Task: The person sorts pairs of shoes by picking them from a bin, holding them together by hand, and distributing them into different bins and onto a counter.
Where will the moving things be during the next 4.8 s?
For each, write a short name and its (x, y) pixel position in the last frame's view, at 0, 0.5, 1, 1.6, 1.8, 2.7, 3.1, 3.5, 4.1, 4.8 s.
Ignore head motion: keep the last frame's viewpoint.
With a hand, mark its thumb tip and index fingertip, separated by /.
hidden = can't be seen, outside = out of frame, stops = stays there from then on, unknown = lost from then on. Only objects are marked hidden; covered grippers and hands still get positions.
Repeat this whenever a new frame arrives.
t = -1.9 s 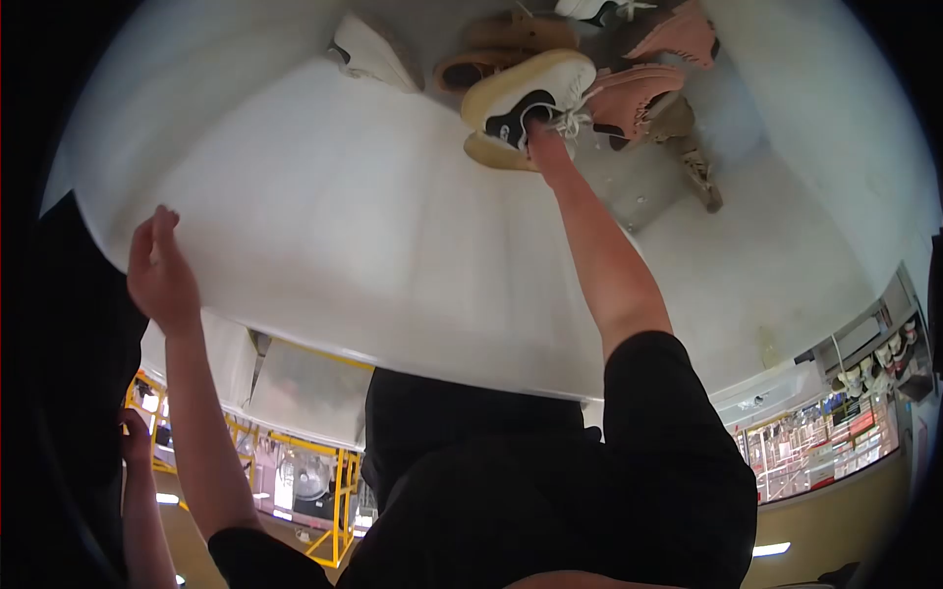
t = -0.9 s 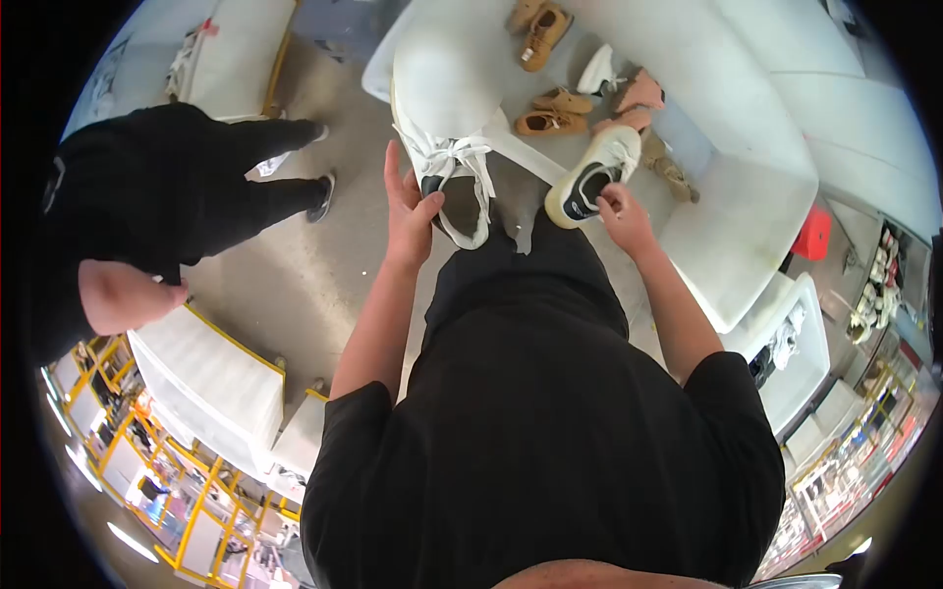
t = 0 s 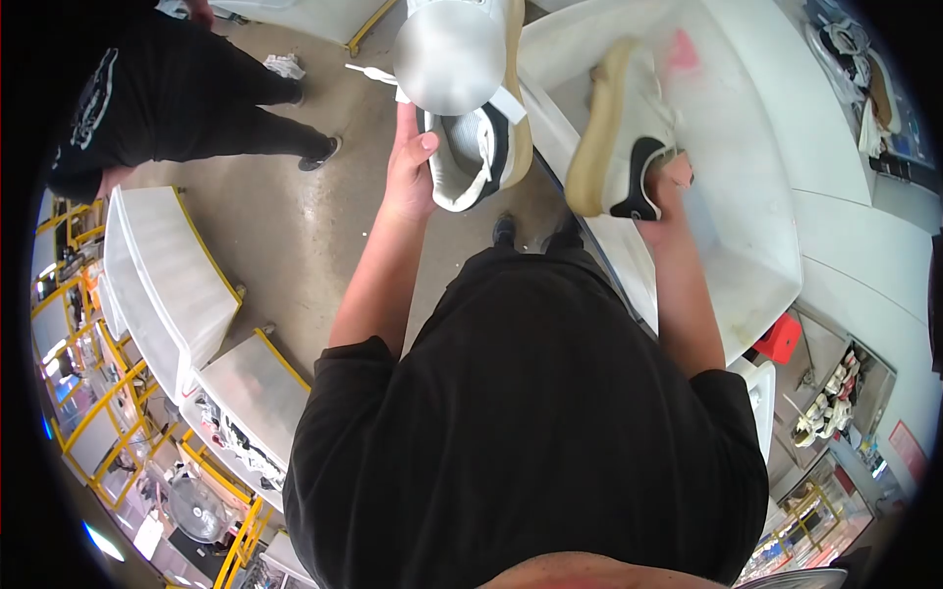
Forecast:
white sneaker with gum sole: (464, 88) (458, 103) (452, 92) (439, 50) (445, 38) (461, 153) (338, 262) hidden hidden hidden
white sneaker with gum sole: (622, 133) (572, 90) (556, 82) (546, 34) (559, 25) (487, 139) (341, 230) hidden hidden hidden
left hand: (431, 133)/(426, 72) (467, 155)/(382, 74) (464, 138)/(374, 63) (441, 116)/(384, 61) (449, 119)/(392, 58) (400, 184)/(384, 173) (406, 349)/(402, 350) (399, 368)/(398, 368) (406, 248)/(403, 250) (538, 63)/(532, 52)
right hand: (642, 161)/(631, 143) (594, 125)/(614, 63) (565, 120)/(598, 54) (509, 126)/(596, 44) (499, 128)/(609, 40) (488, 156)/(492, 157) (342, 253)/(348, 257) (154, 421)/(146, 396) (651, 194)/(652, 190) (640, 182)/(642, 179)

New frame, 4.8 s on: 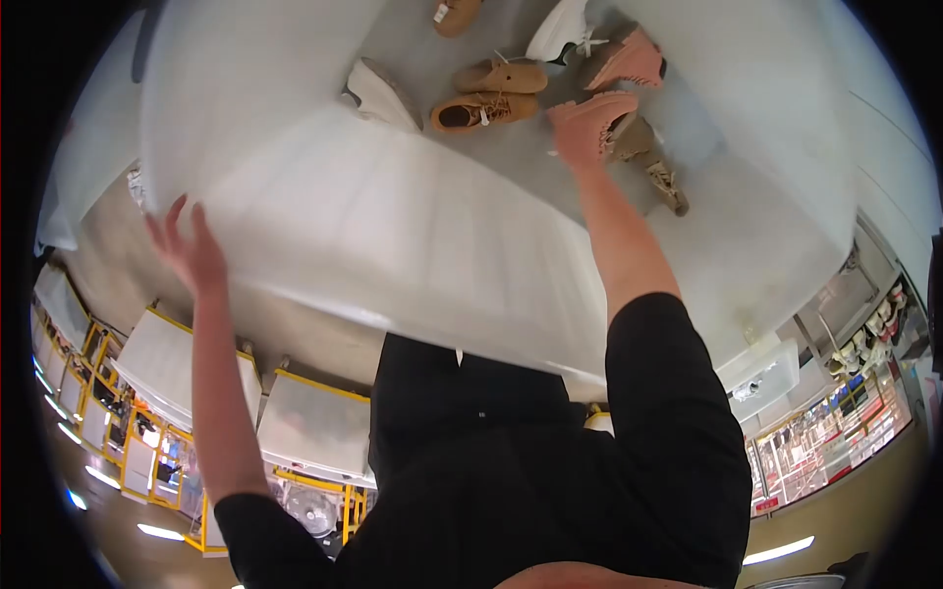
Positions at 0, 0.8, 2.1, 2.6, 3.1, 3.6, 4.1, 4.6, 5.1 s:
white sneaker with black heel: (560, 32) (445, 46) (259, 588) (236, 549) (260, 455) outside hidden hidden hidden
white sneaker with black heel: (382, 96) (382, 96) (229, 396) (232, 488) (278, 451) outside hidden hidden hidden
left hand: (197, 203)/(181, 195) (193, 208)/(194, 196) (236, 487)/(249, 410) (233, 497)/(231, 473) (327, 446)/(326, 436) (352, 463)/(353, 457) (223, 537)/(221, 531) unknown
right hand: (557, 131)/(562, 120) (420, 90)/(427, 86) (329, 559)/(294, 522) (265, 538)/(253, 507) (262, 428)/(272, 409) outside/(240, 588) (363, 404)/(361, 381) (575, 403)/(583, 388) (657, 373)/(656, 367)

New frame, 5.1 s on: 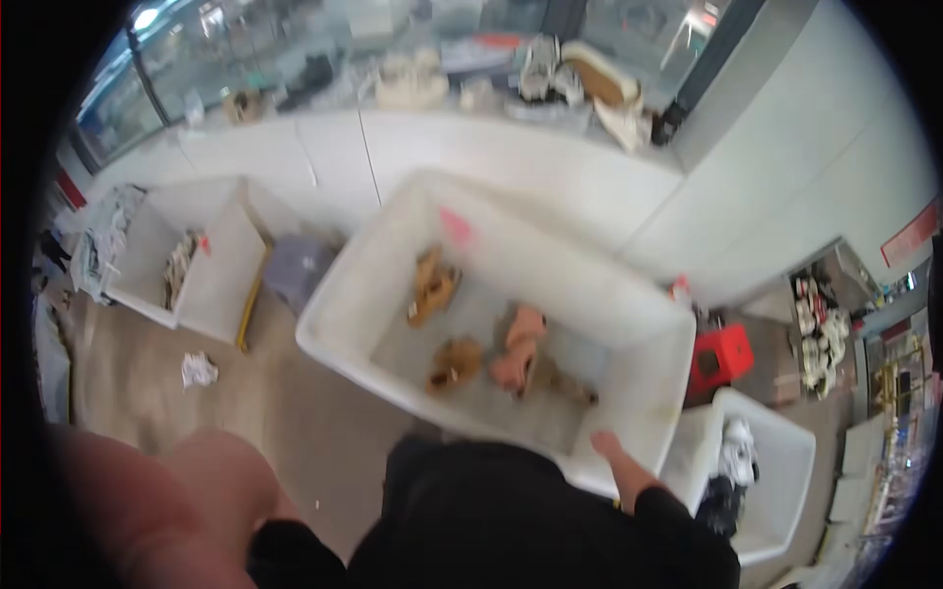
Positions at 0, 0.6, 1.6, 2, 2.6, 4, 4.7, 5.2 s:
pair of khaki high-top boots: (563, 381) (563, 381) (563, 381) (563, 381) (563, 381) (568, 388) (525, 343) (330, 420)
left hand: (278, 562)/(320, 488) (184, 373)/(206, 295) (384, 270)/(383, 261) (365, 333)/(359, 343) (362, 338)/(356, 347) (348, 339)/(343, 348) (365, 340)/(363, 338) (321, 477)/(296, 428)
right hand: (589, 439)/(591, 442) (561, 429)/(561, 431) (507, 423)/(510, 427) (511, 413)/(513, 418) (511, 419)/(514, 422) (568, 395)/(573, 393) (535, 346)/(535, 345) (340, 435)/(341, 421)

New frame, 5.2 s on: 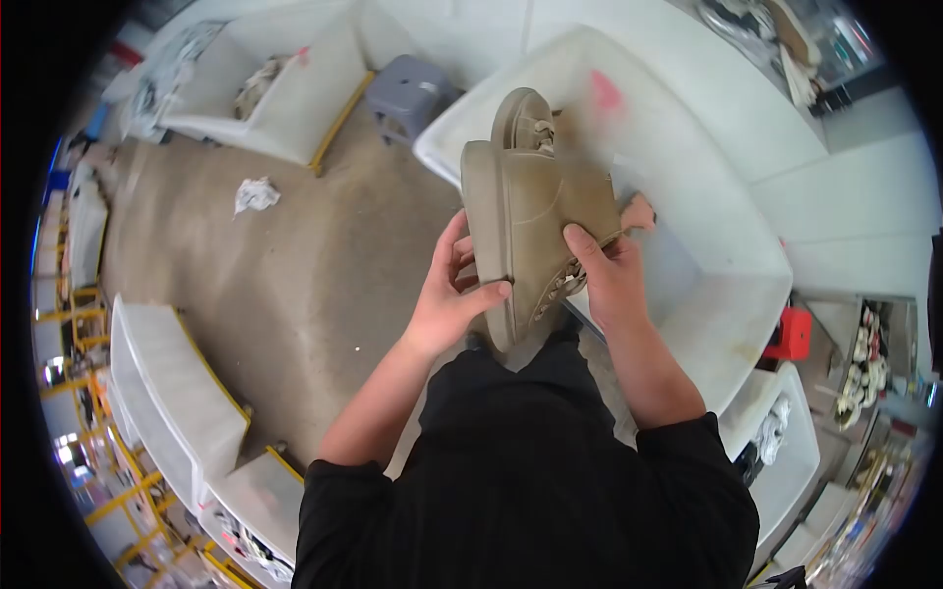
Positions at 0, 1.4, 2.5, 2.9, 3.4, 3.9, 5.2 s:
pair of khaki high-top boots: (533, 214) (474, 275) (294, 326) (220, 341) (132, 432) (147, 474) hidden
left hand: (515, 288)/(470, 216) (451, 328)/(429, 290) (245, 485)/(251, 479) (269, 491)/(277, 491) (256, 498)/(264, 497) (216, 508)/(220, 506) unknown
right hand: (580, 227)/(571, 214) (534, 254)/(523, 258) (288, 317)/(301, 298) (214, 331)/(222, 316) (126, 428)/(131, 420) (140, 460)/(139, 452) (182, 479)/(186, 479)

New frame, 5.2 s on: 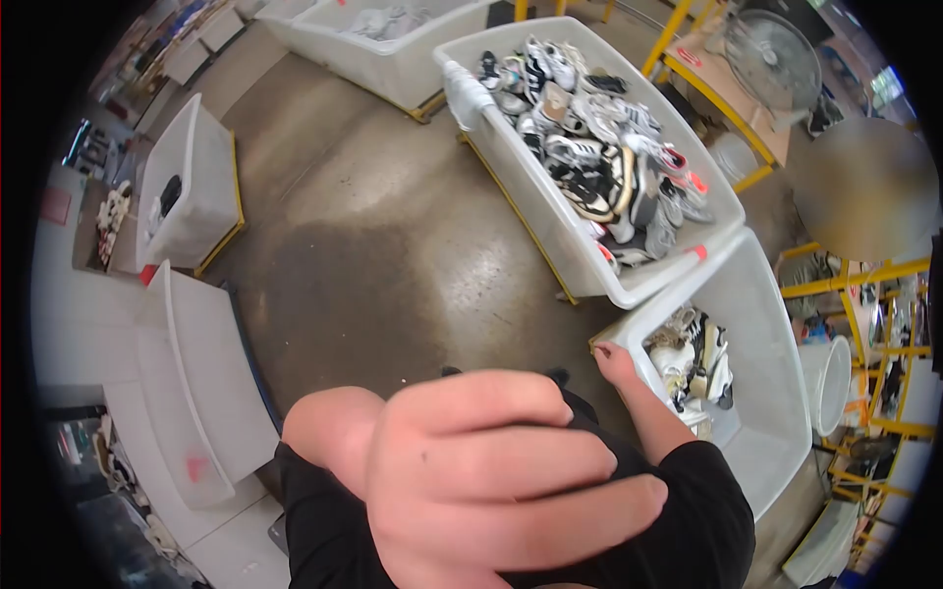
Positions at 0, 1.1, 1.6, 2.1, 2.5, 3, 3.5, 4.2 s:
left hand: outside (69, 261)/(64, 243) (66, 264)/(63, 253) (63, 346)/(59, 338) (70, 392)/(68, 389) (213, 398)/(220, 400) (220, 452)/(228, 453) (230, 468)/(235, 466)
right hand: (596, 350)/(597, 345) (437, 217)/(444, 218) (329, 175)/(337, 175) (264, 216)/(271, 215) (228, 240)/(235, 238) (179, 278)/(184, 276) (168, 358)/(170, 354) (172, 368)/(174, 364)

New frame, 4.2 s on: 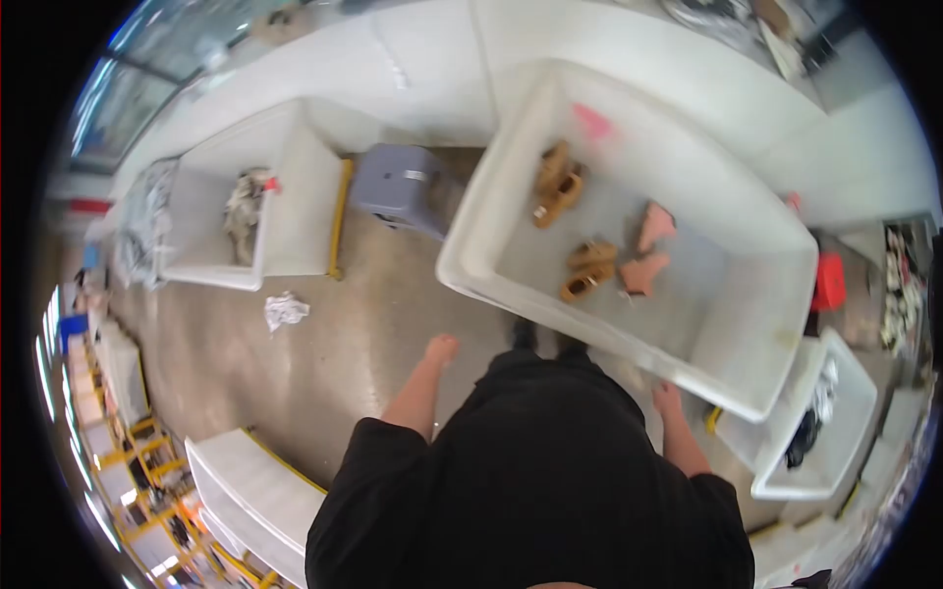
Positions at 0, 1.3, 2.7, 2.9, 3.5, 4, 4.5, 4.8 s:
tan lace-up boot: (560, 196) (560, 196) (535, 184) (460, 202) (266, 222) outside outside (256, 6)
tan lace-up boot: (586, 278) (586, 278) (567, 265) (436, 284) (281, 257) (243, 22) (283, 18) (254, 24)
left hand: (455, 339)/(456, 339) (564, 222)/(552, 208) (521, 205)/(513, 201) (436, 226)/(431, 216) (210, 300)/(206, 292) (282, 356)/(287, 361) (259, 309)/(265, 315) (266, 324)/(271, 329)
right hand: (654, 387)/(661, 380) (595, 252)/(596, 243) (605, 255)/(603, 244) (471, 249)/(467, 237) (266, 221)/(267, 222) (249, 3)/outside outside (260, 1)/outside

